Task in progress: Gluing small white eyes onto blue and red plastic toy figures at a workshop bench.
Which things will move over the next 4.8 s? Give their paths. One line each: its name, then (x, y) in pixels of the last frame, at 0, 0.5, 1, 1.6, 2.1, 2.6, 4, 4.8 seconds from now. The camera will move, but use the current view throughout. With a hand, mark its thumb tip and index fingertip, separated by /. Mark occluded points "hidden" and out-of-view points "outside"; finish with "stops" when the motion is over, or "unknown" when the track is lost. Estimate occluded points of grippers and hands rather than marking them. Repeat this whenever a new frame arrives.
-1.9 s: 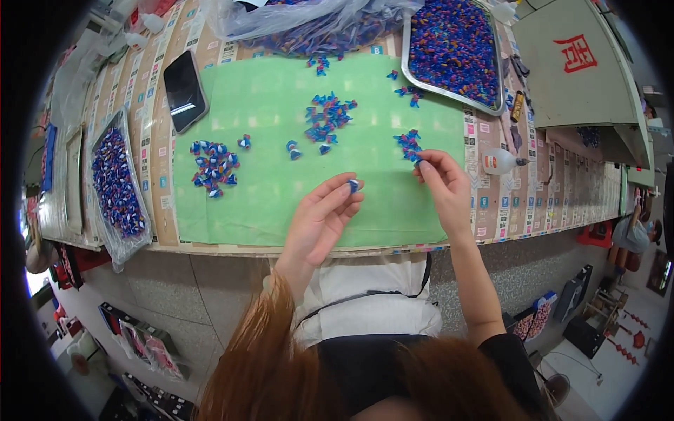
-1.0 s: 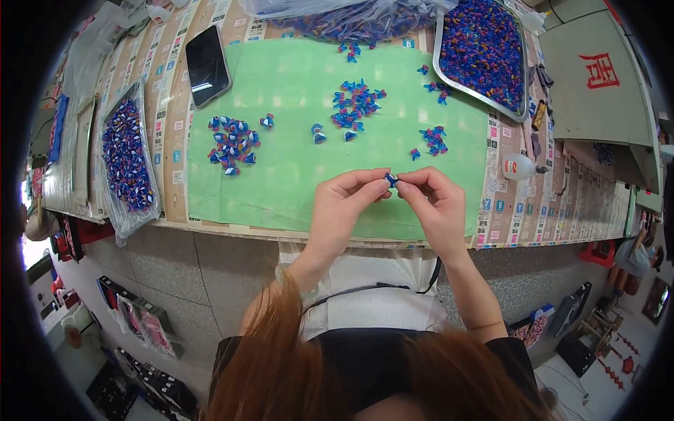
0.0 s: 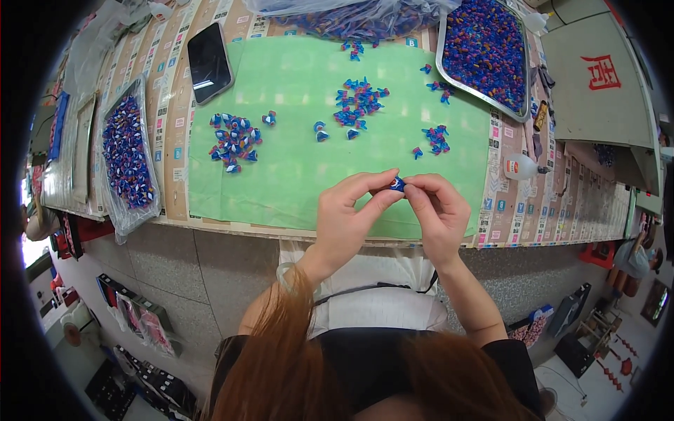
white glue bottle: (521, 167) (521, 167) (521, 167) (521, 172) (462, 203) (447, 199) (514, 167) (514, 167)
blue and white toy figure: (397, 184) (399, 183) (392, 192) (389, 187) (379, 176) hidden (339, 171) (382, 177)
small blue and red plastic fin: (404, 183) (407, 185) (400, 192) (396, 192) (385, 177) hidden (343, 171) hidden
left hand: (391, 196)/(393, 172) (390, 190)/(396, 175) (386, 192)/(391, 181) (374, 190)/(384, 174) (365, 174)/(375, 165) unknown
right hand: (412, 190)/(409, 184) (414, 194)/(411, 182) (416, 199)/(416, 185) (517, 170)/(523, 157) (456, 216)/(477, 190) (441, 210)/(462, 194) (375, 127)/(367, 117) (399, 177)/(396, 172)

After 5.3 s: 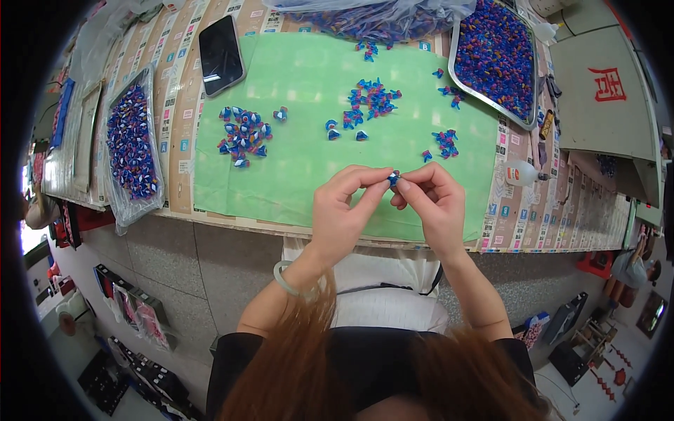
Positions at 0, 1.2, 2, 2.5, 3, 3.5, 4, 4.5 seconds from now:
white glue bottle: (522, 174) (522, 174) (524, 173) (488, 187) (464, 209) (464, 207) (525, 165) (531, 172)
blue and white toy figure: (394, 179) (395, 185) (273, 142) stops
blue and white toy figure: (361, 136) (361, 136) (375, 154) (383, 166) (383, 175) (385, 178) (372, 170) (359, 166)
left hand: (385, 187)/(390, 173) (381, 177)/(395, 173) (362, 140)/(365, 129) (376, 170)/(382, 155) (371, 173)/(384, 163) (373, 174)/(387, 165) (362, 170)/(374, 159) (348, 166)/(355, 155)
right hand: (404, 183)/(405, 183) (415, 185)/(408, 185) (525, 173)/(540, 170) (481, 197)/(489, 177) (450, 222)/(475, 201) (447, 215)/(470, 201) (524, 173)/(537, 168) (522, 171)/(536, 168)

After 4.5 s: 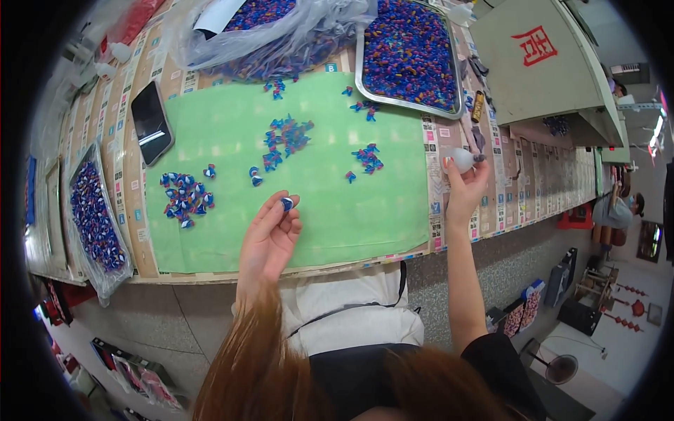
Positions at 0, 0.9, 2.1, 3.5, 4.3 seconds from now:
white glue bottle: (463, 160) (448, 164) stops
blue and white toy figure: (286, 203) (305, 209) (306, 218) (318, 214) (323, 224)
small blue and red plastic fin: (351, 176) (351, 176) (320, 214) hidden (336, 223)
left hand: (277, 206)/(283, 193) (298, 209)/(305, 198) (302, 215)/(311, 203) (320, 220)/(321, 200) (324, 228)/(324, 217)
right hand: (458, 161)/(473, 153) (345, 191)/(341, 187) (331, 213)/(326, 206) (341, 214)/(336, 204) (344, 226)/(340, 220)

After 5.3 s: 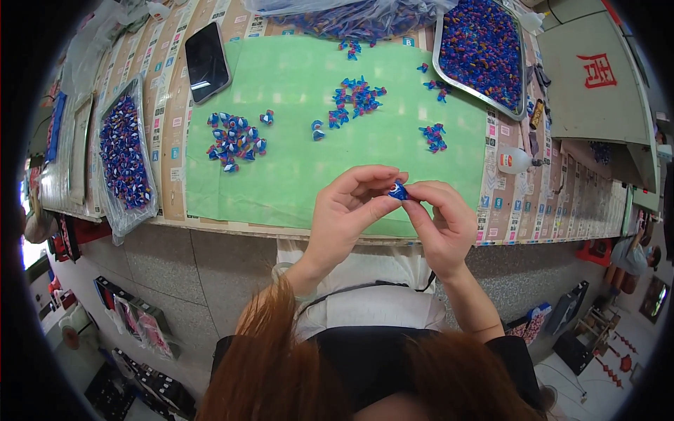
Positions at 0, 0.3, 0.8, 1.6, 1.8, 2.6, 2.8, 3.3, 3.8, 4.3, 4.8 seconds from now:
white glue bottle: (515, 160) (515, 160) (515, 161) (504, 169) (494, 175) (450, 200) (444, 197) (494, 180) (513, 165) stops
blue and white toy figure: (398, 191) (396, 191) (381, 183) (388, 196) (376, 190) (374, 182) (374, 184) (368, 178) (332, 165) (328, 169) (339, 168)
small blue and red plastic fin: (402, 193) (403, 193) (387, 185) (393, 190) (379, 190) (381, 184) (380, 185) (375, 179) (338, 165) (335, 170) (347, 169)
left hand: (392, 201)/(392, 170) (385, 192)/(391, 176) (365, 177)/(377, 173) (387, 212)/(381, 195) (367, 190)/(366, 179) (359, 177)/(366, 171) (360, 179)/(366, 172) (352, 175)/(358, 167) (316, 168)/(322, 157) (314, 171)/(319, 160) (327, 171)/(333, 160)
right hand: (410, 204)/(410, 191) (413, 201)/(413, 182) (509, 160)/(519, 155) (500, 172)/(506, 159) (496, 178)/(490, 156) (449, 215)/(470, 195) (439, 212)/(467, 190) (497, 188)/(504, 175) (508, 169)/(524, 165) (387, 134)/(385, 124) (388, 143)/(386, 141)

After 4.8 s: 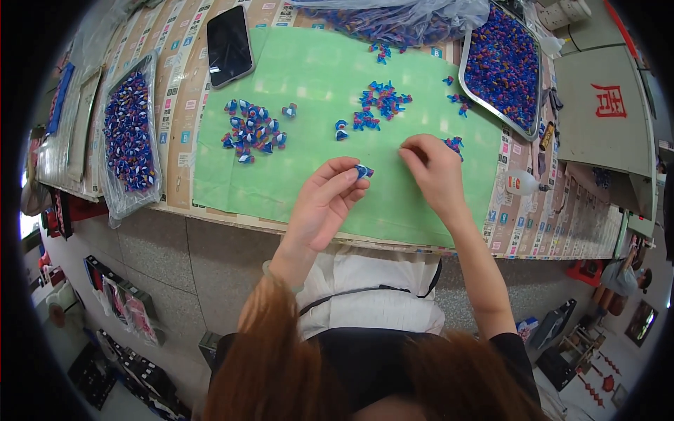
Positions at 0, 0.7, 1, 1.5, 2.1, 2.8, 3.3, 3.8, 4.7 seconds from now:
blue and white toy figure: (362, 172) (339, 157) (348, 168) (390, 188) (393, 191) (396, 190) (404, 187) (403, 192) (402, 186)
small blue and red plastic fin: (370, 173) (346, 156) (355, 168) hidden hidden hidden hidden hidden hidden
small blue and red plastic fin: hidden (366, 213) (371, 209) (396, 189) (396, 195) (396, 195) (409, 192) (407, 197) hidden
left hand: (350, 173)/(356, 163) (327, 162)/(331, 148) (336, 173)/(339, 159) (377, 190)/(380, 179) (380, 198)/(385, 191) (382, 201)/(389, 186) (394, 200)/(400, 179) (390, 204)/(399, 187) (401, 194)/(404, 168)
right hand: (410, 152)/(407, 149) (405, 201)/(405, 190) (377, 212)/(380, 201) (405, 193)/(403, 188) (405, 198)/(404, 194) (407, 194)/(407, 192) (414, 198)/(419, 191) (412, 204)/(414, 200) (432, 216)/(448, 214)

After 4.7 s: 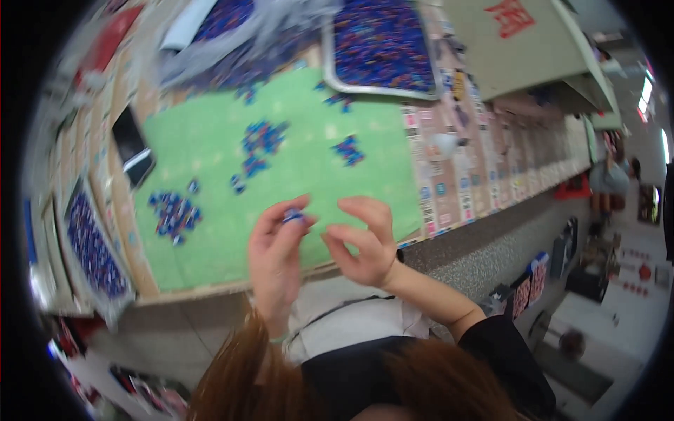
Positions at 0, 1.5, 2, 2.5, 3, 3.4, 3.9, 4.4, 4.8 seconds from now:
blue and white toy figure: (293, 218) (314, 219) (309, 226) (310, 221) (307, 222) (309, 223) (306, 224) (300, 222) (298, 221)
black tweezers: hidden (350, 228) (338, 231) (339, 235) (338, 232) (342, 235) (336, 235) (331, 232) (330, 232)
left hand: (293, 226)/(289, 200) (319, 236)/(307, 203) (319, 241)/(305, 209) (318, 237)/(308, 208) (315, 237)/(308, 207) (313, 237)/(309, 207) (316, 235)/(306, 207) (311, 231)/(299, 208) (310, 228)/(297, 205)
right hand: (336, 232)/(340, 228) (369, 243)/(353, 213) (360, 245)/(339, 217) (357, 248)/(332, 215) (357, 246)/(331, 217) (359, 245)/(332, 219) (353, 243)/(329, 220) (347, 244)/(326, 220) (344, 241)/(323, 220)

